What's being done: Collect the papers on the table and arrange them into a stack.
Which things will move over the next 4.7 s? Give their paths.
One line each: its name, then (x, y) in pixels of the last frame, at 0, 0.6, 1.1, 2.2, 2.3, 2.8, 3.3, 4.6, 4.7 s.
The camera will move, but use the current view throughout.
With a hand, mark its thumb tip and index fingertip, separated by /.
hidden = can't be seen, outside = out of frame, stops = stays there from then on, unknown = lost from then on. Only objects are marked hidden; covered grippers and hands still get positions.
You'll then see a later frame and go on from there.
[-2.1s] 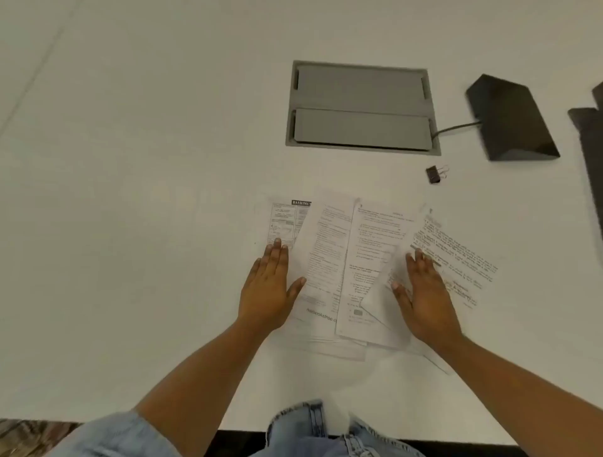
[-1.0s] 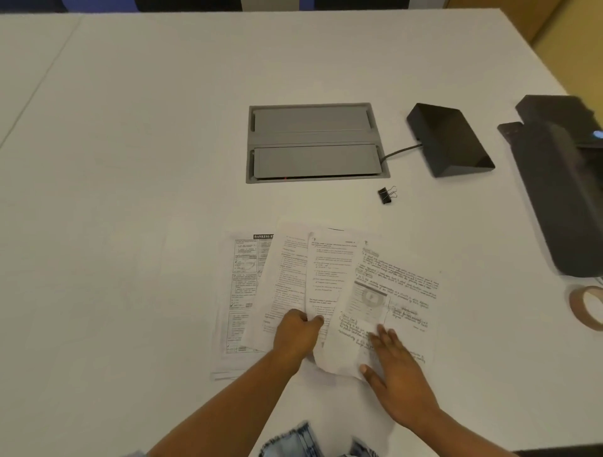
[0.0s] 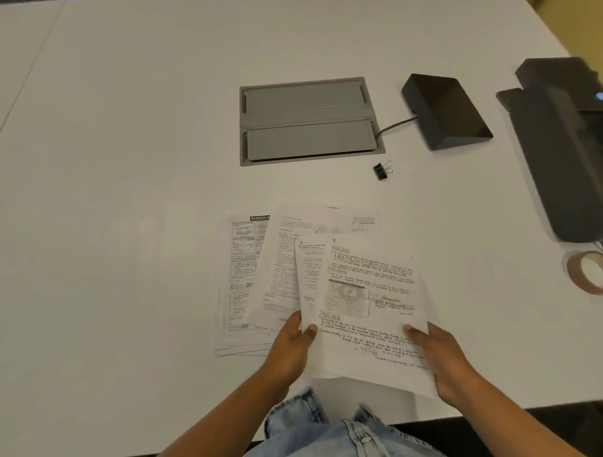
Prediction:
paper stack with handwritten notes: (367, 313) (354, 308) (381, 304) (354, 288) (344, 290) (319, 247) (314, 238) (245, 265) (248, 265)
printed text sheet: (281, 269) (281, 269) (293, 268) (295, 255) (277, 237) hidden hidden hidden hidden
left hand: (314, 323)/(315, 306) (307, 307)/(312, 305) (281, 297)/(249, 278) (271, 287)/(297, 293) (273, 274)/(292, 274) (290, 250)/(282, 228) (268, 248)/(270, 239) (227, 294)/(229, 288) (230, 294)/(233, 287)
right hand: (402, 326)/(398, 320) (383, 323)/(379, 312) (400, 319)/(404, 307) (377, 304)/(372, 283) (371, 302)/(367, 283) (343, 258)/(346, 230) (352, 262)/(344, 254) (398, 298)/(446, 293) (406, 295)/(447, 289)

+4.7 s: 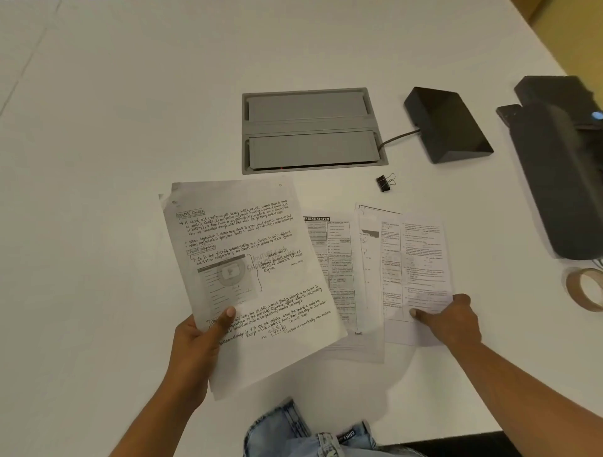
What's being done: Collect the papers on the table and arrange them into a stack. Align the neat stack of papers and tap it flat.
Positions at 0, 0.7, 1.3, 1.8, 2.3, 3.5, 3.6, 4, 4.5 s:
paper stack with handwritten notes: (253, 280) (252, 275) (270, 277) (255, 265) (262, 273) (262, 282) (250, 288) (231, 304) (218, 297)
two-column question sheets: (411, 276) (451, 233) (455, 232) (379, 257) (398, 228) (275, 278) (263, 285) (243, 299) (231, 293)
left hand: (233, 311)/(236, 303) (233, 307)/(234, 301) (245, 305)/(250, 298) (270, 301)/(270, 287) (259, 299)/(263, 285) (223, 313)/(226, 303) (209, 320)/(212, 311) (193, 332)/(196, 326) (184, 327)/(185, 315)
right hand: (409, 310)/(449, 305) (490, 266)/(497, 264) (479, 276)/(471, 272) (422, 292)/(415, 286) (445, 270)/(433, 256) (361, 298)/(366, 290) (354, 304)/(366, 294) (337, 323)/(364, 303) (356, 312)/(364, 314)

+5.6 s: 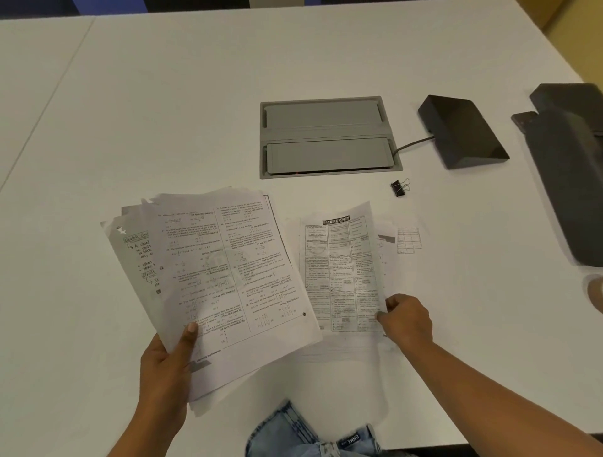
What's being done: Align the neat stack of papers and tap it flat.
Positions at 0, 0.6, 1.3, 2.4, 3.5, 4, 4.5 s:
paper stack with handwritten notes: (219, 292) (223, 294) (225, 296) (211, 286) (223, 292) (236, 292) (236, 293)
two-column question sheets: (231, 287) (234, 289) (237, 291) (222, 281) (235, 289) (247, 290) (249, 290)
Banking System sheets: (341, 277) (344, 282) (340, 282) (386, 285) stops
left hand: (192, 321)/(192, 313) (197, 321)/(198, 316) (200, 323)/(197, 315) (187, 315)/(185, 305) (199, 320)/(197, 310) (210, 317)/(212, 314) (212, 320)/(210, 309)
right hand: (375, 315)/(380, 314) (377, 316)/(382, 316) (383, 318)/(382, 319) (427, 320)/(426, 310) (421, 315)/(425, 315) stops

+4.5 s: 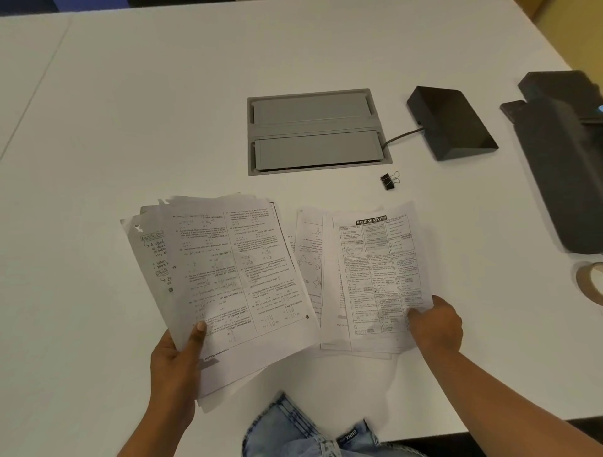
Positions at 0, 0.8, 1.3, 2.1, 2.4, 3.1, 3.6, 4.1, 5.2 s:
paper stack with handwritten notes: (224, 292) (223, 287) (253, 268) (269, 265) (267, 263) (317, 227) (319, 252) (318, 252) (357, 255)
two-column question sheets: (237, 288) (232, 283) (236, 230) (226, 238) (237, 210) hidden hidden hidden hidden
Banking System sheets: (380, 278) (416, 262) (383, 242) (413, 236) (377, 221) (315, 227) (317, 254) (317, 255) (355, 255)
left hand: (200, 320)/(198, 310) (190, 312)/(189, 303) (246, 287)/(254, 274) (250, 290)/(244, 274) (256, 290)/(261, 274) (277, 272)/(270, 247) (292, 241)/(287, 225) (287, 252)/(272, 239) (262, 274)/(260, 272)
right hand: (411, 310)/(416, 306) (440, 300)/(441, 286) (407, 293)/(398, 276) (440, 293)/(433, 273) (405, 279)/(400, 251) (372, 248)/(370, 230) (339, 251)/(344, 225) (342, 254)/(344, 230) (402, 288)/(396, 282)

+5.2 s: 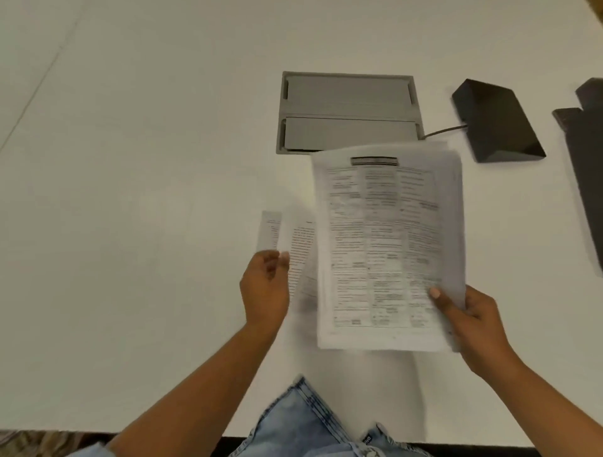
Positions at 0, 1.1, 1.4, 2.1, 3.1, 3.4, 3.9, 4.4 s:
paper stack with handwritten notes: (388, 250) (433, 266) (434, 265) (438, 269) (441, 270) (432, 263) (427, 271) (414, 267)
Banking System sheets: (386, 250) (433, 266) (434, 265) (438, 269) (441, 270) (432, 263) (427, 271) (414, 267)
chemistry diagram sheets: (307, 283) (321, 260) (323, 263) (331, 261) (325, 249) (313, 247) (258, 240) (230, 227)
left hand: (285, 256)/(282, 254) (291, 290)/(286, 301) (293, 283)/(292, 282) (304, 286)/(297, 284) (287, 264)/(287, 272) (262, 249)/(266, 252) (201, 254)/(212, 255) (169, 257)/(175, 250)
right hand: (435, 291)/(426, 284) (462, 319)/(454, 306) (464, 317)/(455, 305) (467, 320)/(459, 308) (474, 328)/(462, 311) (464, 318)/(455, 304) (465, 323)/(448, 306) (458, 319)/(439, 302)

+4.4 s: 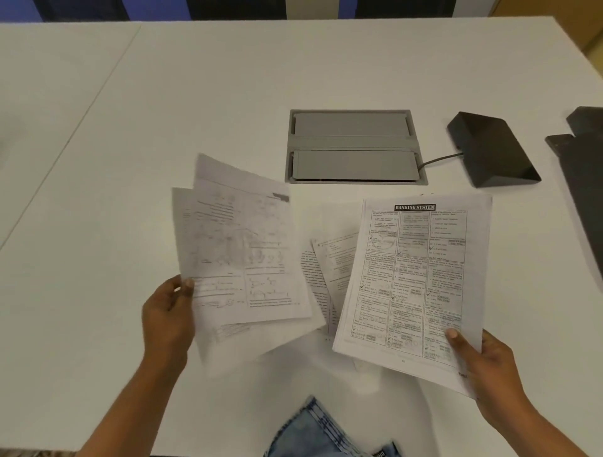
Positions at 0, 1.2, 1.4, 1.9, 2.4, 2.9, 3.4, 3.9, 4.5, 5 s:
paper stack with handwritten notes: (415, 287) (358, 279) (358, 232) (357, 266) (360, 248) (362, 249) (359, 252) (352, 280) (313, 296) (288, 298)
chemistry diagram sheets: (245, 253) (343, 254) (358, 220) (357, 266) (358, 250) (359, 251) (356, 255) (352, 280) (313, 296) (288, 298)
printed exam sheets: (339, 269) (339, 269) (339, 269) (339, 269) (339, 269) (339, 269) (339, 269) (339, 269) (339, 269) (388, 292)
left hand: (190, 280)/(195, 273) (317, 271)/(313, 252) (325, 254)/(320, 234) (328, 245)/(323, 231) (327, 248)/(323, 235) (335, 260)/(329, 242) (336, 270)/(324, 249) (316, 269)/(318, 259) (283, 287)/(285, 291) (257, 297)/(260, 297)
right hand: (456, 336)/(440, 321) (421, 270)/(405, 278) (399, 277)/(393, 250) (385, 264)/(392, 237) (380, 261)/(391, 235) (371, 278)/(382, 252) (368, 293)/(372, 272) (397, 277)/(381, 272) (424, 281)/(416, 281) (404, 317)/(428, 296)

